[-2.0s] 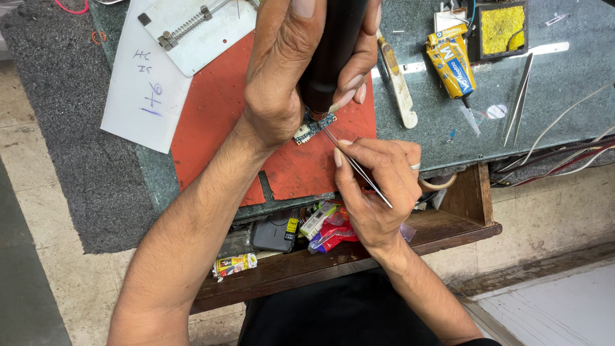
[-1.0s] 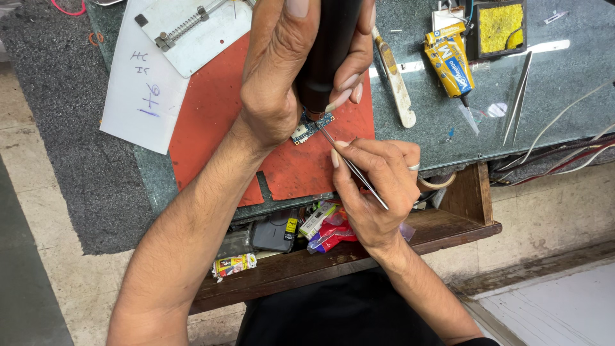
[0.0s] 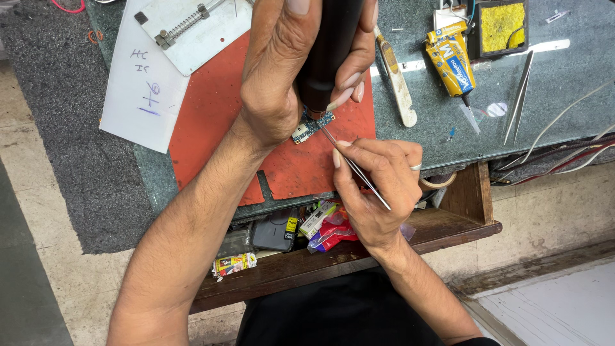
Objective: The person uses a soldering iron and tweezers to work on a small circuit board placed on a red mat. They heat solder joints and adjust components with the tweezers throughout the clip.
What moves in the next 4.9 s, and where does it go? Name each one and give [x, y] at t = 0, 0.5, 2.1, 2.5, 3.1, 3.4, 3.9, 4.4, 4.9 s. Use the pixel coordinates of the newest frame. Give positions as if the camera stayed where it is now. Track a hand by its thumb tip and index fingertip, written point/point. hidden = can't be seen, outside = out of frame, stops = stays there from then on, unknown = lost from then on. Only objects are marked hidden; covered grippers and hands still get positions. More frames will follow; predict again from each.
metal tweezers: [356, 168] [380, 154] [363, 167] [362, 167] [362, 166] [362, 166] [367, 166] [397, 147] [394, 147]
right hand: [335, 153]/[344, 146] [362, 139]/[371, 135] [343, 152]/[351, 147] [342, 152]/[350, 147] [341, 152]/[349, 147] [341, 152]/[349, 148] [347, 151]/[356, 147] [379, 133]/[389, 129] [375, 134]/[386, 128]

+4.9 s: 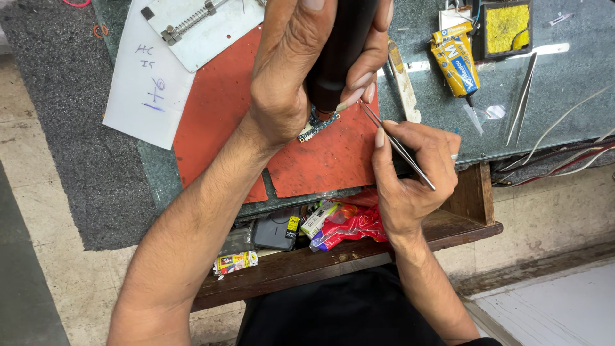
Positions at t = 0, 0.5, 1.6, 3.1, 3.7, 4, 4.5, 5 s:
black hot-air soldering handpiece: [341, 50] [336, 52] [316, 49] [306, 21] [298, 26] [301, 30] [308, 39] [314, 42]
metal tweezers: [398, 146] [379, 170] [368, 168] [371, 162] [370, 164] [369, 165] [367, 167] [362, 169]
left hand: [309, 3]/[373, 34] [298, 3]/[371, 31] outside/[342, 55] outside/[339, 19] outside/[326, 35] outside/[328, 38] outside/[349, 22] outside/[362, 10]
right hand: [379, 133]/[391, 127] [358, 153]/[368, 148] [347, 154]/[358, 147] [353, 150]/[359, 141] [355, 153]/[361, 143] [354, 153]/[359, 144] [352, 156]/[355, 147] [347, 159]/[350, 150]

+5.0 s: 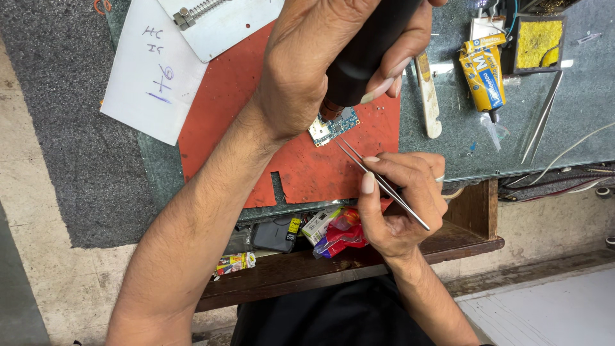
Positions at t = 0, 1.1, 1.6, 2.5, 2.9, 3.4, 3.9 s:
black hot-air soldering handpiece: [365, 53] [319, 38] [312, 40] [318, 43] [381, 54] [389, 53] [397, 56]
metal tweezers: [383, 184] [369, 138] [371, 138] [434, 155] [409, 164] [402, 165] [411, 166]
left hand: outside/[422, 22] outside/[359, 25] outside/[355, 29] [316, 6]/[359, 35] [362, 5]/[403, 51] outside/[408, 47] [388, 6]/[411, 51]
right hand: [367, 171]/[372, 163] [319, 147]/[353, 123] [323, 144]/[353, 125] [419, 140]/[425, 113] [408, 163]/[405, 129] [383, 150]/[393, 135] [391, 149]/[400, 145]

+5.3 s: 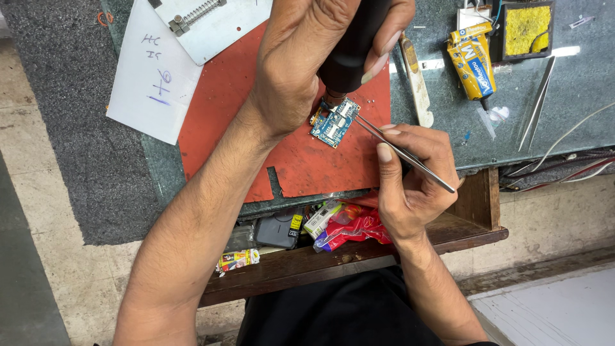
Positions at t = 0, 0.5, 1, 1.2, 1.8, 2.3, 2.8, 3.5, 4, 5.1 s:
left hand: outside/[377, 39] outside/[377, 38] outside/[372, 41] outside/[375, 39] outside/[379, 37] outside/[381, 36] outside/[378, 41] outside/[384, 54] outside/[384, 58] outside/[380, 58]

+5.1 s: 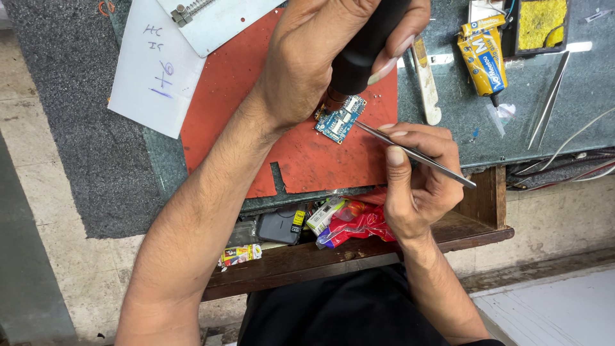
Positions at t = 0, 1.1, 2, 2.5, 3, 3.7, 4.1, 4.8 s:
black hot-air soldering handpiece: [365, 48] [370, 45] [378, 49] stops
metal tweezers: [414, 154] [406, 151] [408, 152] [407, 152] [407, 151] [425, 142] [429, 131] [419, 136]
left hand: outside/[387, 51] outside/[390, 44] outside/[394, 51] outside/[395, 53] outside/[396, 52] outside/[400, 52] stops
right hand: [393, 145]/[402, 139] [387, 141]/[398, 135] [385, 141]/[396, 135] [385, 139]/[396, 135] [384, 139]/[396, 135] [416, 142]/[419, 133] [425, 143]/[435, 125] [417, 143]/[429, 136]

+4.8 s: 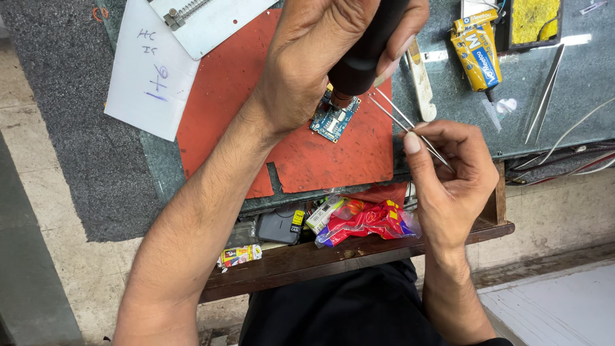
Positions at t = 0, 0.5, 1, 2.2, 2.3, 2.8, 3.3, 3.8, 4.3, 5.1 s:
black hot-air soldering handpiece: [366, 48] [364, 49] [364, 49] [365, 50] [365, 50] [362, 48] [360, 48] [338, 42] [347, 41] [348, 47]
metal tweezers: [413, 133] [406, 137] [396, 133] [396, 133] [396, 133] [394, 132] [395, 132] [434, 122] [318, 52] outside
left hand: outside/[388, 49] outside/[384, 53] outside/[382, 51] outside/[382, 52] outside/[383, 51] outside/[380, 48] outside/[379, 47] outside/[366, 27] outside/[386, 18] outside/[392, 26]
right hand: [411, 139]/[424, 132] [397, 139]/[405, 131] [387, 132]/[394, 130] [385, 131]/[392, 128] [385, 131]/[392, 129] [385, 130]/[392, 130] [385, 130]/[392, 130] [429, 124]/[435, 120] outside [363, 21]/[378, 44]

